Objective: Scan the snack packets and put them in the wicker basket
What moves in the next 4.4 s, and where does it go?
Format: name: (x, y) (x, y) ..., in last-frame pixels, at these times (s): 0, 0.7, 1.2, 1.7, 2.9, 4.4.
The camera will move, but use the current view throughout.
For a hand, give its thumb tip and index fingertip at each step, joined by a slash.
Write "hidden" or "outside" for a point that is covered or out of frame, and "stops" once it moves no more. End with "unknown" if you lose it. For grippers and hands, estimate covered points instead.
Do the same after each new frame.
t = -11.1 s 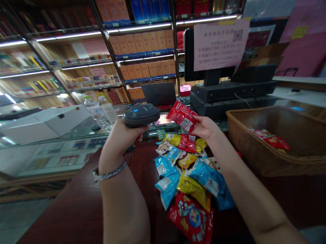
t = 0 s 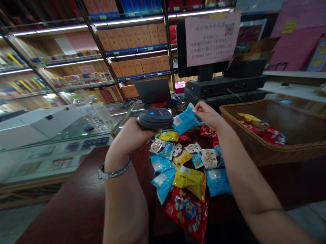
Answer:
black handheld barcode scanner: (155, 119) (154, 119) (154, 118) (160, 124) hidden (162, 121)
blue and white snack packet: (186, 120) (189, 116) (255, 111) (258, 127) stops
blue and white snack packet: (213, 158) (213, 158) (213, 158) (213, 158) (195, 144) (190, 112)
left hand: (160, 131)/(159, 126) (159, 130)/(154, 133) (158, 131)/(153, 133) (161, 136)/(160, 131) unknown
right hand: (191, 111)/(196, 111) (197, 107)/(201, 108) (260, 103)/(260, 101) (204, 150)/(200, 144) (191, 144)/(197, 140) (191, 115)/(191, 105)

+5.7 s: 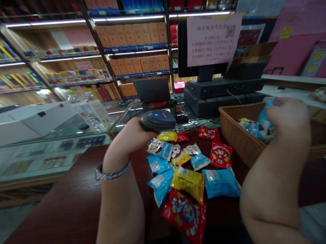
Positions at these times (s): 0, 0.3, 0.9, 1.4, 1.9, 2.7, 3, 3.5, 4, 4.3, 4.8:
black handheld barcode scanner: (158, 121) (158, 121) (154, 121) (139, 112) (154, 114) (141, 102) (138, 101) (158, 118) (161, 119) (158, 117) (154, 115)
blue and white snack packet: (266, 118) (257, 122) stops
yellow snack packet: (188, 183) (188, 183) (187, 181) (177, 130) (184, 113) (168, 112) (169, 112) (185, 111) (183, 110) (204, 103) (248, 120)
left hand: (160, 133)/(160, 128) (159, 133)/(160, 127) (156, 133)/(158, 126) (149, 125)/(143, 129) (159, 126)/(158, 123) (153, 116)/(148, 110) (151, 115)/(147, 109) (159, 130)/(159, 124) (162, 131)/(161, 129) (160, 129)/(159, 125) (157, 129)/(155, 126)
right hand: (270, 108)/(267, 103) (203, 124)/(201, 121) (183, 184)/(179, 168) (178, 126)/(181, 126) (186, 110)/(187, 112) (178, 118)/(179, 112) (181, 119)/(180, 113) (188, 116)/(192, 112) (188, 116)/(191, 112) (213, 107)/(213, 103) (257, 107)/(272, 104)

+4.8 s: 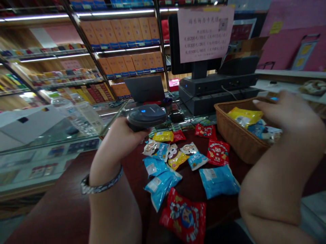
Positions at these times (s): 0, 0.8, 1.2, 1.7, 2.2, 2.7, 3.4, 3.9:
black handheld barcode scanner: (146, 117) (147, 118) (142, 117) (148, 118) (153, 117) stops
blue and white snack packet: (195, 157) (194, 158) (188, 132) (182, 117) (180, 117) (180, 116) stops
left hand: (151, 131)/(149, 128) (151, 132)/(150, 127) (147, 130)/(146, 127) (150, 131)/(150, 123) (156, 131)/(155, 121) (162, 128)/(160, 121) (162, 129)/(159, 126) (159, 128)/(157, 127)
right hand: (253, 103)/(267, 99) (183, 161)/(181, 151) (191, 129)/(184, 125) (180, 123)/(180, 113) (178, 117)/(179, 114) (179, 119)/(178, 114) (182, 120)/(180, 112) (184, 118)/(183, 110)

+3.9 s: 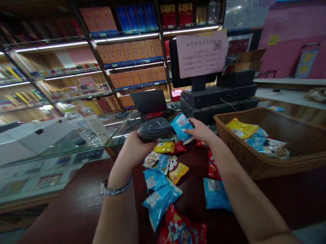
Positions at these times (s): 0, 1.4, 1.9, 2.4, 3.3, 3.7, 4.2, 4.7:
black handheld barcode scanner: (155, 129) (150, 129) hidden hidden (148, 131) (137, 152) (155, 153) (162, 156)
blue and white snack packet: (182, 127) (300, 148) stops
red snack packet: (201, 144) hidden (189, 128) (187, 124) (181, 125) (185, 132) stops

